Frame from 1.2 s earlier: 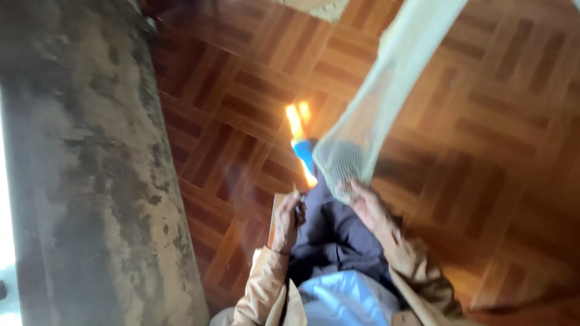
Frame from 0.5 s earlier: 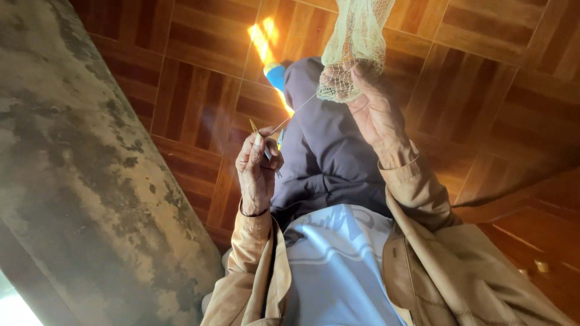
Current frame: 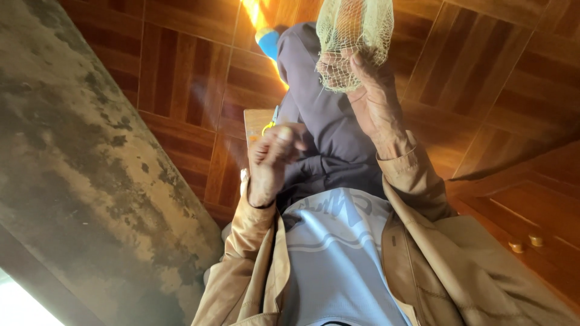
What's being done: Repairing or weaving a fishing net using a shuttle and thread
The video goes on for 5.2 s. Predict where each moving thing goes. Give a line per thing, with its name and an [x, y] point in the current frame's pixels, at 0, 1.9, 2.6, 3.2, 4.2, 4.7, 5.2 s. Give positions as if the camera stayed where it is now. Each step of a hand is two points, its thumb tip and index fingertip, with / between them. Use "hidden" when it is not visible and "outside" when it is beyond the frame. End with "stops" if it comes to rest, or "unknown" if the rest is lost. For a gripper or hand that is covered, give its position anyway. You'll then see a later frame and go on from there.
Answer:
pale green fishing net: [353, 41] [349, 65] [348, 63] [344, 61] [347, 78] stops
wooden netting shuttle wound with thread: hidden [334, 126] [335, 98] [365, 68] [278, 90] [284, 90] [286, 90]
left hand: [286, 133]/[300, 145] [328, 144]/[340, 115] [321, 123]/[338, 90] [372, 78]/[381, 58] [301, 87]/[312, 86] [310, 92]/[321, 91] [312, 95]/[318, 92]
right hand: [357, 66]/[360, 62] [354, 84]/[345, 72] [354, 83]/[350, 74] [346, 89]/[347, 90] [350, 80]/[340, 76] stops

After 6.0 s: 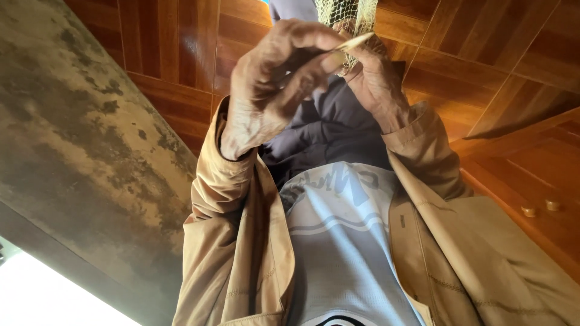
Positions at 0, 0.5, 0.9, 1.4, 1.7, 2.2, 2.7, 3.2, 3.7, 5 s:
pale green fishing net: [348, 18] [348, 20] [345, 32] [346, 34] [346, 34] [346, 33] [347, 35] stops
wooden netting shuttle wound with thread: [322, 58] [333, 60] [372, 112] [386, 128] [365, 116] [277, 65] [276, 59] [282, 55] [288, 56] [290, 51]
left hand: [315, 78]/[290, 39] [338, 62]/[341, 44] [384, 124]/[388, 107] [388, 144]/[405, 122] [357, 145]/[370, 106] [295, 60]/[302, 51] [299, 53]/[314, 47] [307, 52]/[322, 47] [299, 47]/[329, 46] [317, 52]/[327, 47]
right hand: [343, 46]/[339, 39] [334, 48]/[315, 46] [340, 47]/[342, 47] [338, 42]/[336, 45] [339, 43]/[337, 40] [342, 43]/[341, 35] [344, 43]/[343, 39] [345, 43]/[348, 38] [346, 40]/[345, 38] [337, 67]/[377, 71]

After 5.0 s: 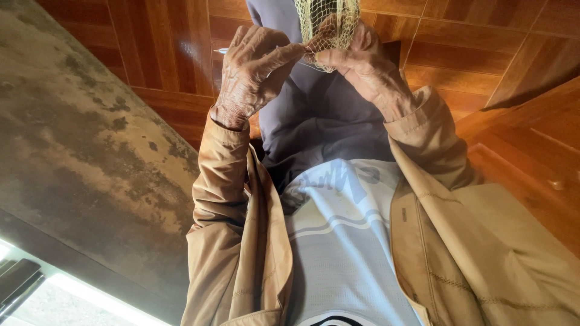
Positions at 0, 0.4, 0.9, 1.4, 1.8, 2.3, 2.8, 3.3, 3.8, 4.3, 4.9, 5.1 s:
wooden netting shuttle wound with thread: [267, 52] [267, 53] [267, 54] [269, 55] [270, 57] [271, 58] [271, 58] [272, 60] [276, 62] [278, 62] stops
left hand: [297, 48]/[304, 43] [299, 50]/[305, 45] [299, 51]/[301, 47] [300, 56]/[302, 49] [301, 61]/[304, 53] [303, 59]/[305, 54] [302, 60]/[303, 54] [303, 62]/[305, 55] [303, 66]/[305, 58] [302, 66]/[305, 58] [306, 64]/[308, 57] [308, 65]/[310, 56]
right hand: [322, 59]/[366, 58] [324, 56]/[339, 47] [319, 53]/[324, 38] [323, 47]/[332, 48] [324, 48]/[360, 62] [327, 52]/[362, 67] [323, 63]/[352, 64] [320, 54]/[325, 37] [321, 70]/[314, 40] [333, 56]/[353, 60] [330, 54]/[356, 59] [334, 53]/[362, 56]

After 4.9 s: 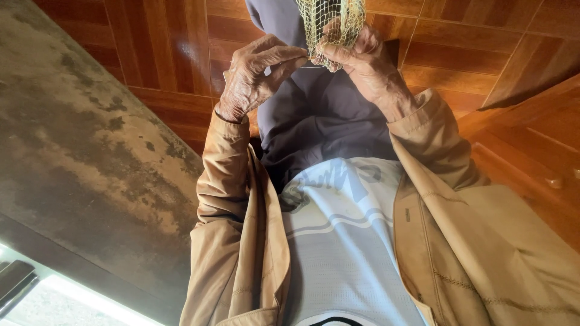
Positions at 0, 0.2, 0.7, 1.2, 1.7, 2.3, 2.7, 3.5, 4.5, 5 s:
wooden netting shuttle wound with thread: [279, 59] [280, 59] [282, 59] [285, 60] [292, 60] [318, 59] [335, 91] [278, 78] [267, 47] [265, 70]
left hand: [304, 61]/[306, 53] [307, 61]/[308, 53] [307, 61]/[309, 52] [309, 62]/[311, 53] [313, 61]/[314, 50] [336, 58]/[336, 38] [358, 107]/[357, 104] [269, 74]/[275, 63] [236, 62]/[233, 45] [253, 78]/[252, 66]
right hand: [328, 51]/[354, 56] [332, 50]/[360, 53] [329, 47]/[345, 57] [329, 46]/[343, 54] [329, 45]/[345, 47] [336, 57]/[335, 52] [328, 33]/[336, 39] [324, 41]/[333, 34] [329, 44]/[340, 56] [328, 43]/[352, 55]

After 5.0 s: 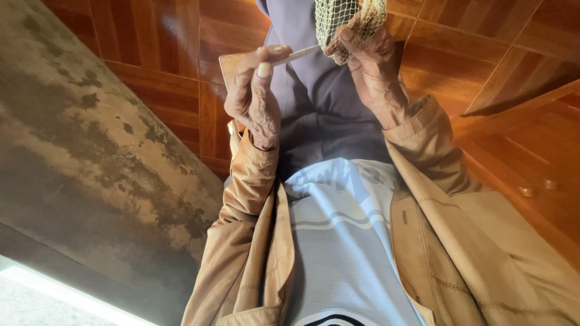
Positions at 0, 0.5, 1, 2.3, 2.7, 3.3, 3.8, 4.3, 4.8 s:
wooden netting shuttle wound with thread: [282, 60] [268, 49] [268, 48] hidden [287, 71] [308, 80] [313, 85] [315, 82] [312, 79]
left hand: [267, 67]/[268, 54] [238, 56]/[240, 38] [243, 56]/[248, 43] [308, 66]/[304, 61] [271, 58]/[286, 43] [301, 55]/[314, 51] [311, 57]/[317, 53] [310, 58]/[313, 58] [303, 57]/[305, 39]
right hand: [342, 36]/[366, 52] [345, 40]/[370, 53] [344, 39]/[373, 57] [340, 40]/[368, 62] [336, 42]/[343, 33] [332, 46]/[329, 43] [333, 45]/[332, 44] [334, 43]/[329, 45] [333, 45]/[334, 46]

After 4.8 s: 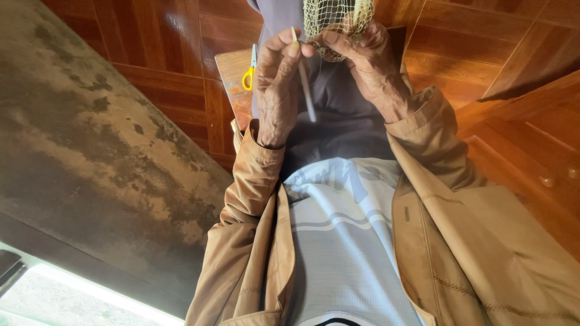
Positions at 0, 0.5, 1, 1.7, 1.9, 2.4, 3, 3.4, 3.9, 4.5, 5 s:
wooden netting shuttle wound with thread: [304, 75] [280, 51] [285, 55] [287, 58] [291, 55] [309, 63] [311, 66] stops
left hand: [293, 52]/[294, 33] [243, 50]/[238, 38] [252, 47]/[248, 38] [280, 40]/[295, 32] [287, 47]/[305, 40] [310, 67]/[317, 61] [316, 76]/[317, 45] [312, 76]/[317, 45] [318, 72]/[320, 46] [314, 72]/[319, 45] [316, 62]/[321, 45]
right hand: [326, 37]/[327, 38] [330, 34]/[342, 39] [331, 33]/[357, 49] [329, 35]/[329, 35] [329, 34]/[329, 34] [331, 34]/[334, 33] stops

